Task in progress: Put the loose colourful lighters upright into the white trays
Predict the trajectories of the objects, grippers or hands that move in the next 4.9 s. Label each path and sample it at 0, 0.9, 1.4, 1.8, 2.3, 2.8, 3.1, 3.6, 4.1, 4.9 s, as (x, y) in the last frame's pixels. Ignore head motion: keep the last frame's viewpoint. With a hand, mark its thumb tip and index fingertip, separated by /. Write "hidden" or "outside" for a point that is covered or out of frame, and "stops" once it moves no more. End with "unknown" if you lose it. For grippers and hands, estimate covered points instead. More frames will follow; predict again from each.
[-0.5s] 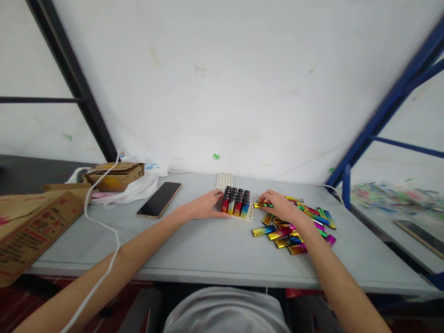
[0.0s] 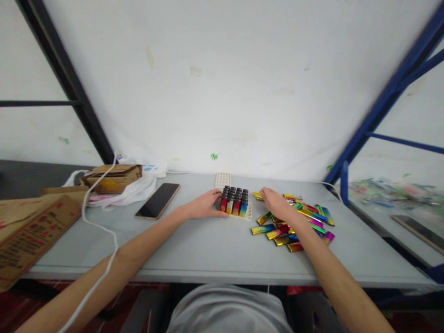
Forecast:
green and gold lighter: (260, 196) (259, 191) (259, 196) (253, 196) (248, 199) stops
right hand: (262, 194)/(260, 200) (257, 181)/(256, 196) (257, 186)/(261, 200) (250, 189)/(248, 195) (249, 195)/(248, 192) (267, 190)/(264, 183) (263, 199)/(262, 197) (257, 184)/(260, 193) (254, 185)/(258, 199) (253, 191)/(260, 203)

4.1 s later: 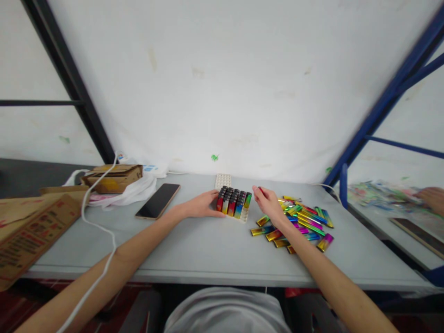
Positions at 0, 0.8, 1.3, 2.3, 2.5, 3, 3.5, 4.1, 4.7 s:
red and gold lighter: (259, 193) (260, 195) (256, 194) (247, 203) stops
green and gold lighter: (264, 221) (264, 221) (264, 221) (264, 221) (264, 221) (264, 221) (265, 218) (265, 195) (259, 192)
right hand: (253, 187)/(258, 200) (253, 192)/(260, 204) (250, 192)/(251, 196) (247, 199)/(249, 196) (248, 199)/(249, 197) (247, 200)/(249, 198) (265, 222)/(261, 217) (259, 191)/(262, 192) (254, 188)/(254, 198)

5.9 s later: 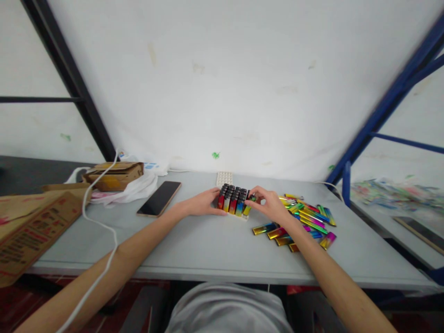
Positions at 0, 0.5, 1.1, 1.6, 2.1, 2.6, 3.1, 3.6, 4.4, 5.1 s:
silver and gold lighter: hidden hidden hidden hidden hidden hidden (278, 197) (275, 194) (267, 187) (262, 192)
right hand: (246, 202)/(249, 198) (247, 201)/(250, 195) (245, 204)/(252, 200) (246, 205)/(256, 204) (244, 205)/(254, 207) (274, 191)/(275, 186) (277, 199)/(273, 197) (269, 189)/(269, 188) (263, 186)/(266, 184) (256, 192)/(265, 202)

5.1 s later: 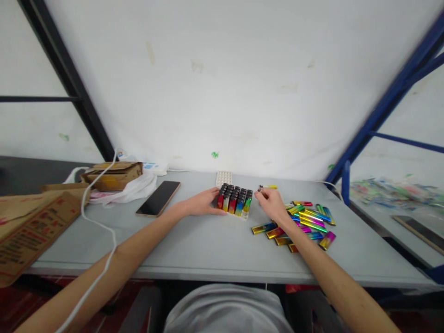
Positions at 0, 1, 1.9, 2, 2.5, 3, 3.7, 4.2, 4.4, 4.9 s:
silver and gold lighter: (262, 191) (258, 189) (247, 205) stops
silver and gold lighter: (269, 188) (269, 188) (269, 188) (269, 188) (269, 188) (269, 188) (263, 188) (260, 189) stops
right hand: (255, 192)/(264, 202) (255, 186)/(255, 192) (247, 202)/(247, 198) (247, 202)/(247, 198) (247, 200)/(248, 198) (272, 190)/(270, 182) (262, 190)/(261, 188) (256, 185)/(259, 196) (253, 189)/(263, 201) (252, 189)/(260, 200)

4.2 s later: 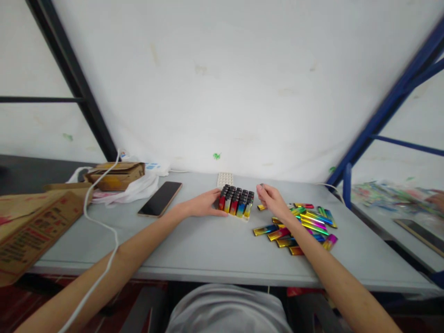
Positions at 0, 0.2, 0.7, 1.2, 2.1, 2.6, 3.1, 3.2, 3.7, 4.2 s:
white plastic lighter tray: (235, 212) (235, 212) (235, 212) (235, 212) (235, 212) (236, 211) (253, 196) (253, 192) stops
white plastic lighter tray: (225, 179) (225, 179) (225, 179) (225, 179) (225, 179) (225, 179) (225, 179) (225, 179) (223, 185) (248, 209)
blue and gold lighter: (241, 209) (241, 209) (241, 209) (241, 209) (240, 209) (241, 209) (258, 192) (259, 188) stops
silver and gold lighter: (262, 191) (262, 193) (261, 193) (255, 202) (248, 209) (248, 211) (264, 193) (264, 189) stops
red and gold lighter: (263, 206) (263, 206) (263, 206) (263, 206) (263, 206) (263, 206) (277, 207) (276, 206) (276, 195) (272, 193)
left hand: (228, 216)/(230, 199) (228, 216)/(230, 200) (228, 216)/(230, 199) (228, 216)/(230, 200) (227, 216)/(229, 201) (228, 215)/(226, 201) (247, 200)/(240, 190) (249, 195)/(242, 187) (227, 195)/(225, 190) (242, 222)/(252, 204)
right hand: (257, 186)/(261, 197) (254, 190)/(264, 202) (253, 191)/(261, 202) (251, 195)/(250, 201) (246, 212)/(247, 203) (261, 205)/(258, 203) (269, 212)/(266, 208) (269, 211)/(265, 207) (265, 199)/(263, 197) (256, 192)/(258, 191)

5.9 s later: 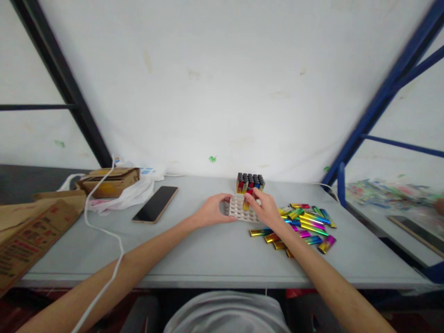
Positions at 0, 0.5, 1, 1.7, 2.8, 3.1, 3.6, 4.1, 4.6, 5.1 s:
red and gold lighter: (248, 198) (238, 199) (230, 194) (229, 195) (229, 195) (229, 195) (229, 195) (229, 195) (235, 196) (237, 197)
silver and gold lighter: hidden hidden hidden (286, 208) (265, 188) (265, 190) (265, 192) (263, 191) (250, 201) (241, 201)
right hand: (245, 194)/(250, 202) (238, 198)/(240, 201) (269, 206)/(267, 204) (285, 215)/(280, 211) (261, 181)/(261, 191) (259, 185)/(269, 199) (255, 188)/(267, 199) (257, 191)/(267, 200) (246, 193)/(250, 202) (244, 199)/(245, 205)

